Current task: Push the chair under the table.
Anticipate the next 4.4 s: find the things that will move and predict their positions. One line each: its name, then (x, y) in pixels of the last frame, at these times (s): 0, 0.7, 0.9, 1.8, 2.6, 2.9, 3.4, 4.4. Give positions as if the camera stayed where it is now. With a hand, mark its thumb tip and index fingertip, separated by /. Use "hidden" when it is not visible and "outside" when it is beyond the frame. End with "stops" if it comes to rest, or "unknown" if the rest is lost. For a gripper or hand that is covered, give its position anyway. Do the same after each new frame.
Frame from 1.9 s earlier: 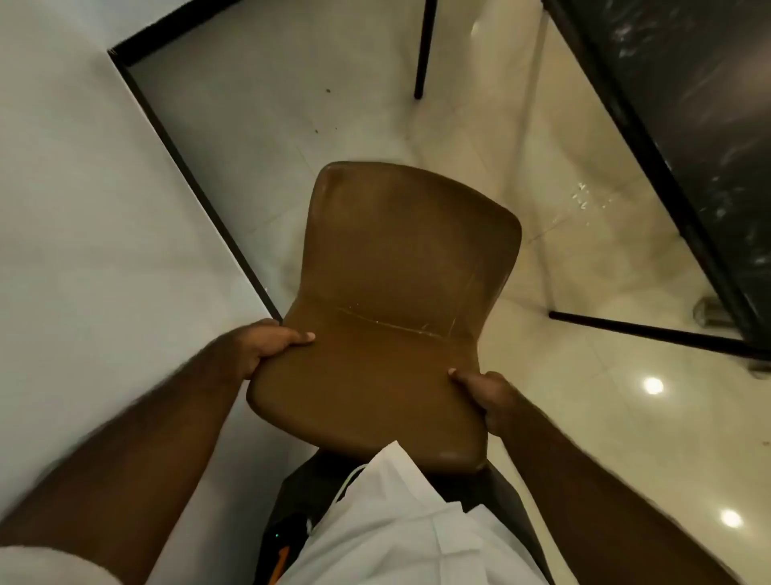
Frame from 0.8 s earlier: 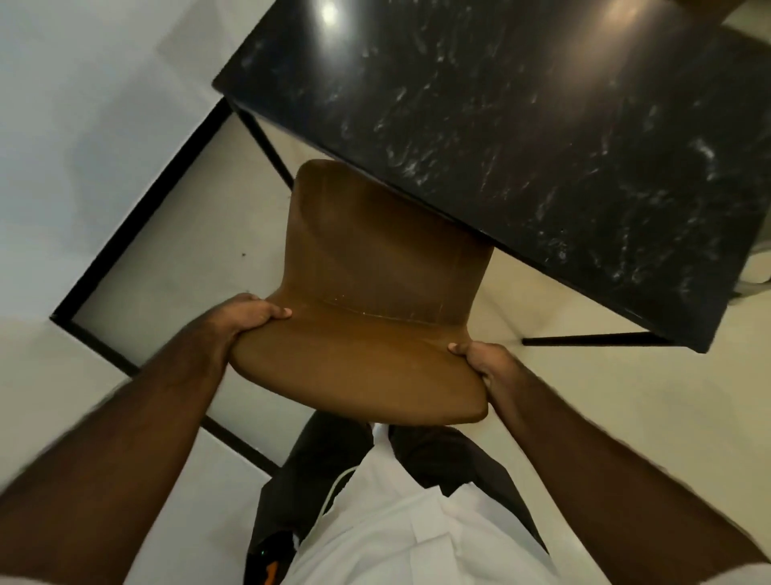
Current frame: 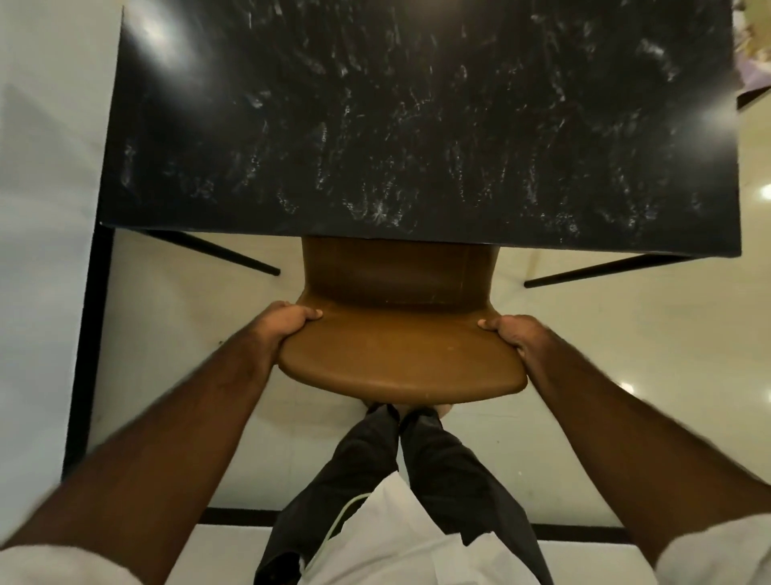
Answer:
left hand: (323, 315)/(310, 322) (330, 300)/(315, 306) (331, 305)/(316, 312) (347, 363)/(366, 321) (371, 384)/(372, 313) (382, 391)/(368, 311) (546, 470)/(523, 372) outside
right hand: (476, 320)/(490, 329) (480, 308)/(494, 317) (481, 311)/(495, 321) (474, 378)/(456, 327) (462, 380)/(466, 319) (458, 389)/(476, 316) (677, 504)/(735, 453) outside

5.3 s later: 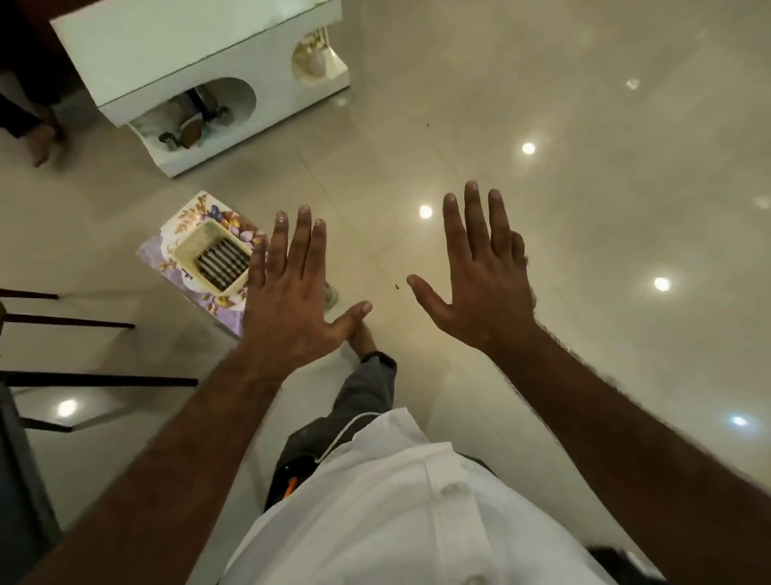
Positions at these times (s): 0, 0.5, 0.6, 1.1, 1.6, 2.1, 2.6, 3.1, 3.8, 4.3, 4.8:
left hand: (367, 303)/(314, 221) (310, 100)/(255, 42) (296, 76)/(239, 22) (220, 6)/outside (76, 10)/(0, 21) outside outside outside outside outside outside
right hand: (415, 273)/(462, 196) (339, 86)/(364, 9) (321, 62)/outside outside outside outside outside outside outside outside outside

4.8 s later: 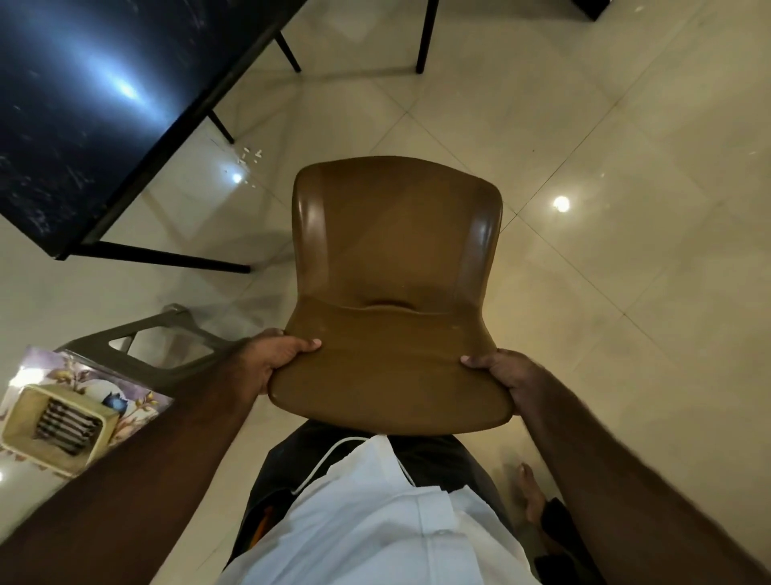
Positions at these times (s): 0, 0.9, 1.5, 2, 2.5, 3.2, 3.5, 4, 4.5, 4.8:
brown chair: (393, 304) (404, 162) (358, 122) (364, 122) (364, 116) (357, 94) (356, 101) (356, 107) (354, 109) (324, 98)
left hand: (324, 348)/(306, 349) (365, 209)/(354, 233) (317, 148)/(317, 167) (317, 132)/(310, 161) (314, 119)/(308, 146) (395, 88)/(330, 47) (358, 110)/(345, 65) (357, 120)/(344, 70) (358, 116)/(345, 70) (369, 108)/(319, 24)
right hand: (456, 362)/(473, 363) (519, 111)/(530, 120) (429, 19)/(446, 16) (424, 19)/(433, 14) (419, 7)/(429, 8) (435, 56)/(387, 12) (431, 53)/(390, 31) (431, 61)/(384, 37) (439, 68)/(392, 42) (435, 69)/outside

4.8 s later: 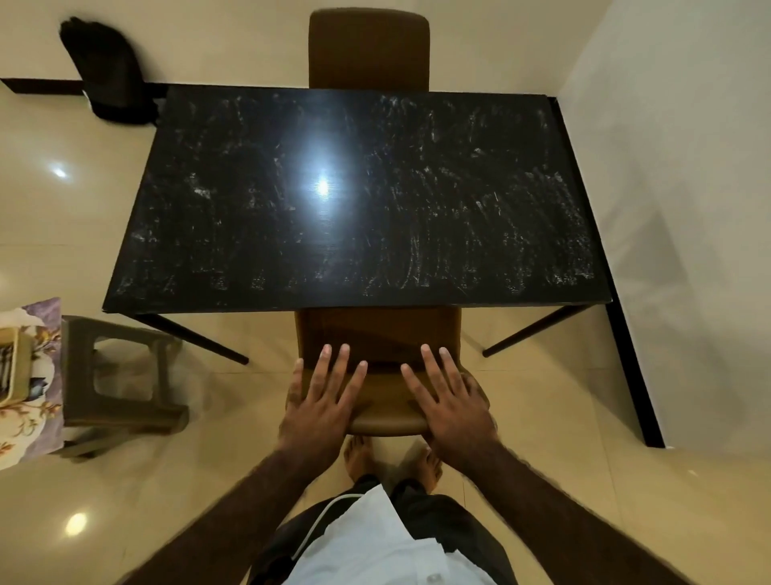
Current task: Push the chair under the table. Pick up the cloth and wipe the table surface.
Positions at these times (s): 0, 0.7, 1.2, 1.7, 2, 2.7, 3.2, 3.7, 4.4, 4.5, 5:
left hand: (349, 424)/(357, 360) (339, 506)/(280, 434) outside outside outside outside outside outside outside outside outside
right hand: (417, 442)/(410, 363) (368, 505)/(371, 420) outside/(58, 522) outside outside outside outside outside outside outside outside

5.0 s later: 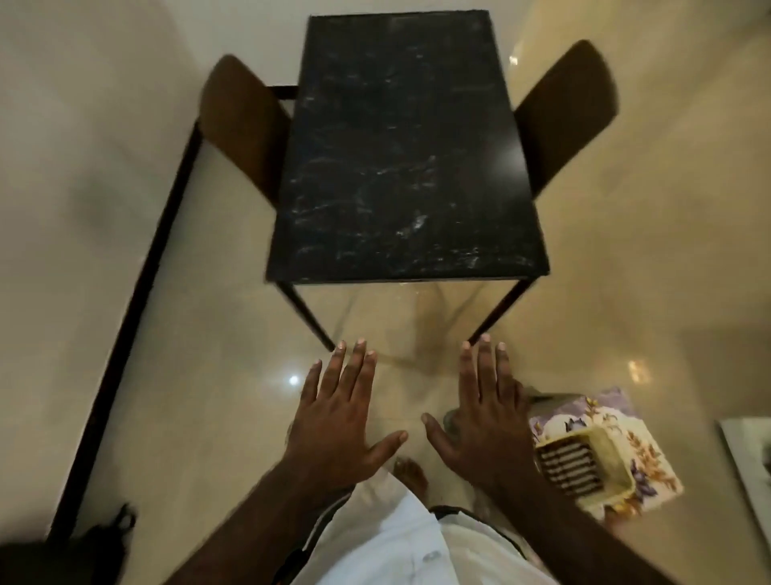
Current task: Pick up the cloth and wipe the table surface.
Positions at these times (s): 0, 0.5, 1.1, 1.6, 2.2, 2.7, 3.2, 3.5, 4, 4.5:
checkered cloth: (570, 467) (570, 467) (570, 467) (577, 466) (601, 464) (560, 341) (507, 199) (496, 229) (496, 235) (502, 225)
left hand: (407, 433)/(371, 356) (484, 367)/(514, 303) (567, 440)/(605, 437) (548, 458)/(578, 461) (601, 445)/(602, 444) (557, 318)/(567, 298) (455, 232)/(444, 185) (452, 242)/(443, 202) (448, 242)/(439, 210) (447, 243)/(438, 209)
right hand: (427, 416)/(471, 348) (504, 392)/(587, 383) (585, 486)/(616, 490) (562, 484)/(577, 477) (604, 467)/(610, 475) (573, 350)/(562, 342) (505, 215)/(507, 195) (484, 242)/(501, 231) (472, 237)/(492, 214) (473, 223)/(493, 204)

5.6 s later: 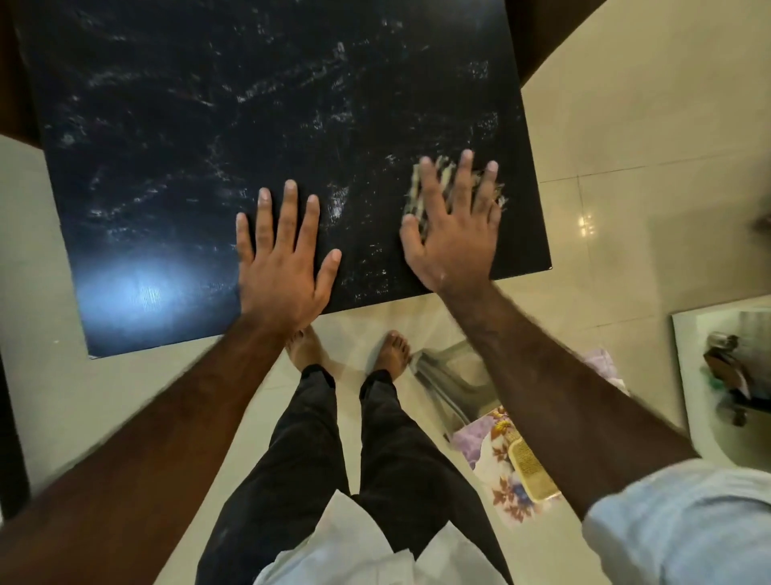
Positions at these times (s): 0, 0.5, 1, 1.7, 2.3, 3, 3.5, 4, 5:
checkered cloth: (453, 203) (449, 228) (377, 269) (337, 267) (324, 270) (224, 282) (207, 259) (152, 296) (165, 256)
left hand: (335, 248)/(306, 193) (307, 248)/(274, 196) (257, 242)/(224, 194) (228, 252)/(192, 202) (210, 252)/(179, 205) (171, 254)/(134, 208) (250, 254)/(214, 206) (195, 293)/(159, 245) (212, 260)/(181, 207)
right hand: (407, 214)/(435, 159) (402, 242)/(430, 188) (335, 292)/(347, 230) (297, 290)/(308, 229) (285, 292)/(300, 231) (224, 275)/(226, 214) (324, 229)/(333, 181) (321, 229)/(329, 178) (246, 242)/(246, 187)

